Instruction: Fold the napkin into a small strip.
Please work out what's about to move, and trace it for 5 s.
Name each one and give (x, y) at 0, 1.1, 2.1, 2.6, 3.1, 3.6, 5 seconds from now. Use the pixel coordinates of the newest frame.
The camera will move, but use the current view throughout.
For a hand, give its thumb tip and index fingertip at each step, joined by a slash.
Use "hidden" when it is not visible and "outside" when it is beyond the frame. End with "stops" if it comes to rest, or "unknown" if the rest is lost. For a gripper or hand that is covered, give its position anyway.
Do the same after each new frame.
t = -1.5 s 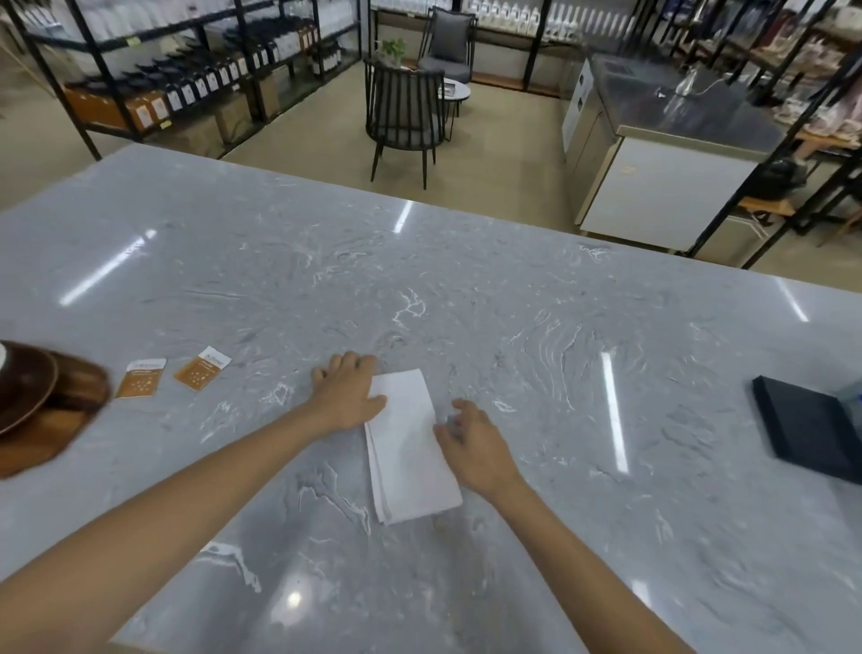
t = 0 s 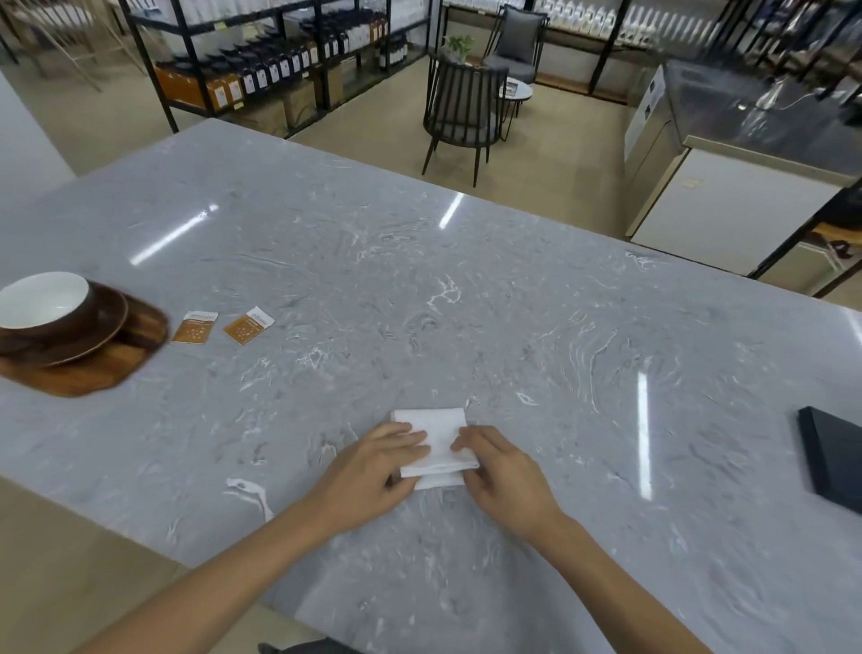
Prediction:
left hand: (413, 475)/(427, 448) (411, 490)/(416, 469) (396, 481)/(428, 445) (398, 478)/(415, 439) (404, 458)/(405, 445) (407, 421)/(391, 417) (408, 423)/(399, 382)
right hand: (472, 473)/(456, 451) (454, 494)/(452, 471) (460, 467)/(456, 444) (454, 468)/(452, 442) (447, 454)/(448, 448) (453, 428)/(459, 424) (443, 430)/(452, 440)

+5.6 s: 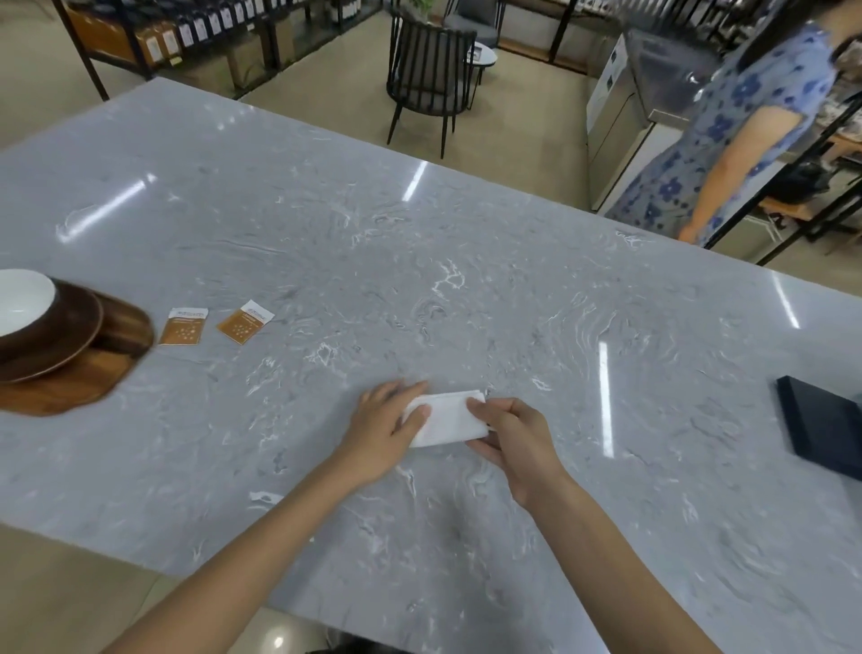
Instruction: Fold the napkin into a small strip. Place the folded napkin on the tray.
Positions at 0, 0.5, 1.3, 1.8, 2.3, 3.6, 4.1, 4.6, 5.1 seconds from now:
white paper napkin: (447, 418) (410, 419) outside outside outside outside outside outside outside
left hand: (422, 407)/(423, 380) (383, 395)/(393, 385) outside/(77, 643) outside outside outside outside outside/(4, 282) outside
right hand: (473, 406)/(479, 413) (451, 406)/(465, 417) outside outside outside outside outside outside outside

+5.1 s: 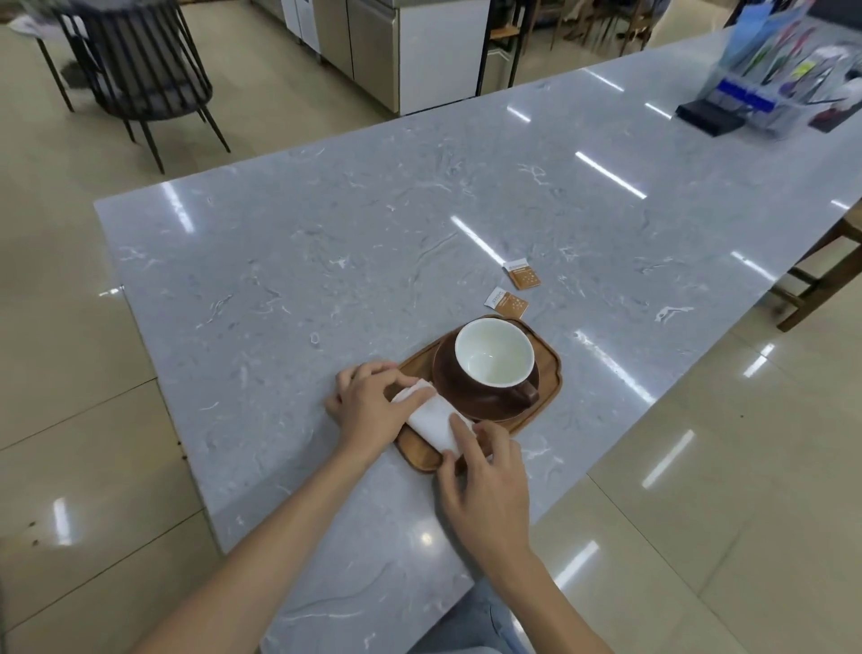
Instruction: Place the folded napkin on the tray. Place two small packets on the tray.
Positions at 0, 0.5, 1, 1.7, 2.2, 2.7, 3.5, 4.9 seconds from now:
orange and white packet: (506, 303) (506, 303) (506, 303) (506, 303) (507, 303) (550, 254) (557, 279) (602, 311)
orange and white packet: (521, 274) (521, 274) (521, 274) (521, 274) (521, 274) (521, 274) (518, 273) (606, 308)
left hand: (432, 390)/(416, 391) (433, 385)/(426, 386) (422, 373)/(424, 403) (441, 296)/(445, 294) (462, 301)/(459, 299) (554, 253)/(548, 242) (558, 283)/(552, 270) (608, 322)/(585, 309)
right hand: (449, 456)/(458, 423) (451, 452)/(460, 423) (452, 460)/(461, 427) (536, 291)/(532, 288) (511, 293)/(507, 292) (555, 245)/(548, 249) (527, 281)/(521, 261) (600, 299)/(591, 292)

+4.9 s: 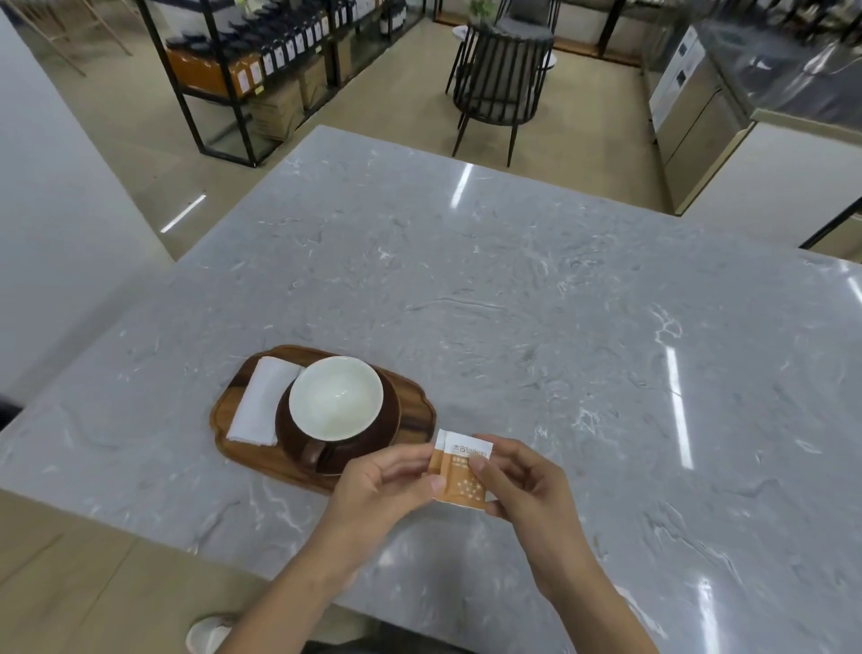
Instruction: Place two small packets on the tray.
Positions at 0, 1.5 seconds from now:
orange and white packet: (457, 468) (406, 447)
orange and white packet: (466, 471) (409, 446)
left hand: (445, 481)/(445, 448) (378, 498)/(381, 463)
right hand: (476, 458)/(472, 441) (422, 448)/(432, 427)

